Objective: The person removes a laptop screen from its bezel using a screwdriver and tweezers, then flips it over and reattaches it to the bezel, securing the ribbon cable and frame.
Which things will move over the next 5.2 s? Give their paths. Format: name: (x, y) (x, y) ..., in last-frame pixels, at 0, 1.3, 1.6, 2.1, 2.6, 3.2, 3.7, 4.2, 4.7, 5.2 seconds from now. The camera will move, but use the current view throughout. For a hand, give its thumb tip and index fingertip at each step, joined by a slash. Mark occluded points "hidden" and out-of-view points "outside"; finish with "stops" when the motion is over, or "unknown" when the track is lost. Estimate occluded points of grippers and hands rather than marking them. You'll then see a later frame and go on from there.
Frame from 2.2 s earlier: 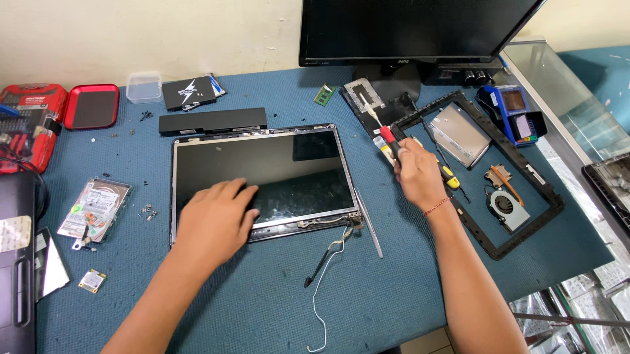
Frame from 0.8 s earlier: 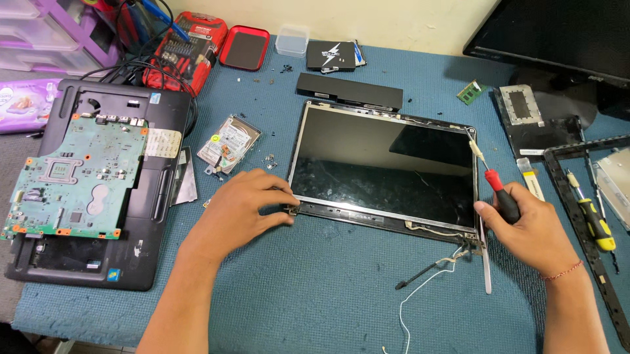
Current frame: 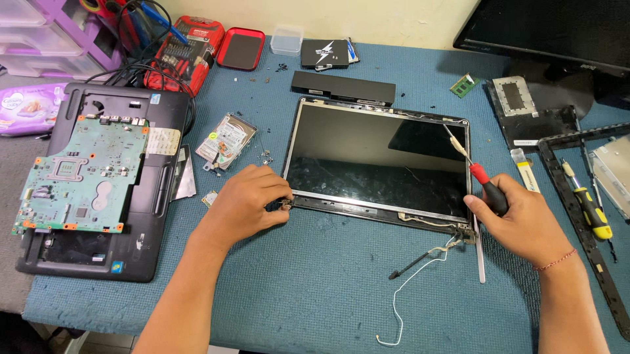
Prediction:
red and black screwdriver: (479, 174) (475, 176) (473, 176) (474, 177) (444, 168) (333, 178) (339, 183) (340, 180) (340, 180) (329, 192)
thin black wire: hidden hidden (244, 158) (250, 153) hidden hidden (321, 251) (321, 241) (324, 245) (325, 250)
left hand: (285, 206)/(285, 203) (291, 213)/(289, 183) (282, 186)/(289, 174) (268, 189)/(279, 176) (281, 201)/(284, 198) (281, 199)/(277, 194) (289, 231)/(297, 209) (287, 202)/(284, 200) (283, 218)/(286, 214) (274, 238)/(288, 215)
right hand: (470, 202)/(497, 211) (468, 204)/(489, 209) (468, 204)/(487, 207) (468, 204)/(487, 208) (430, 200)/(449, 199) (342, 195)/(353, 187) (338, 194)/(351, 190) (337, 194)/(355, 189) (338, 195)/(356, 190) (346, 199)/(352, 196)

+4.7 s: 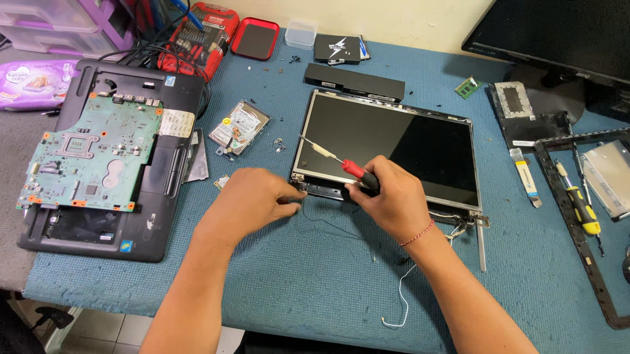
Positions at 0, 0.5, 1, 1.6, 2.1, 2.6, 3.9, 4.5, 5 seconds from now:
red and black screwdriver: (353, 169) (340, 181) (344, 184) (344, 191) (345, 188) (347, 183) (503, 160) (491, 168) (487, 169)
white and black display cable bundle: (407, 273) (407, 273) (407, 273) (407, 273) (407, 273) (407, 273) (407, 273) (402, 246) (408, 258)
left hand: (296, 204)/(298, 200) (289, 222)/(301, 201) (296, 223)/(308, 196) (296, 203)/(300, 174) (297, 193)/(295, 190) (296, 197)/(300, 180) (415, 225)/(430, 218) (471, 220)/(468, 218) (454, 229)/(462, 228)
right hand: (350, 184)/(369, 179) (356, 189)/(363, 186) (358, 194)/(366, 186) (354, 189)/(366, 191) (357, 195)/(367, 189) (356, 193)/(368, 186) (481, 193)/(498, 192) (479, 207)/(493, 198) (478, 210)/(490, 200)

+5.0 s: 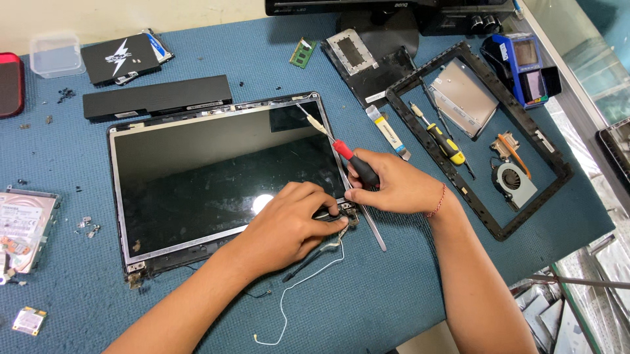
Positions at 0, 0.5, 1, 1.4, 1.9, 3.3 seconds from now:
red and black screwdriver: (343, 149) (343, 149) (349, 140) (368, 124) (364, 142) (378, 141)
laptop screen assembly: (228, 180) (228, 180) (228, 180) (228, 180) (231, 180) (229, 199)
white and black display cable bundle: (307, 275) (299, 270) (297, 273) (295, 279) stops
left hand: (332, 234)/(339, 229) (331, 224)/(338, 219) (326, 230)/(336, 218) (272, 210)/(266, 200) (134, 197)/(103, 169) (104, 217)/(78, 170)
right hand: (350, 197)/(356, 182) (349, 194)/(356, 181) (349, 180)/(357, 171) (370, 149)/(362, 142) (345, 168)/(357, 163) (353, 164)/(381, 165)

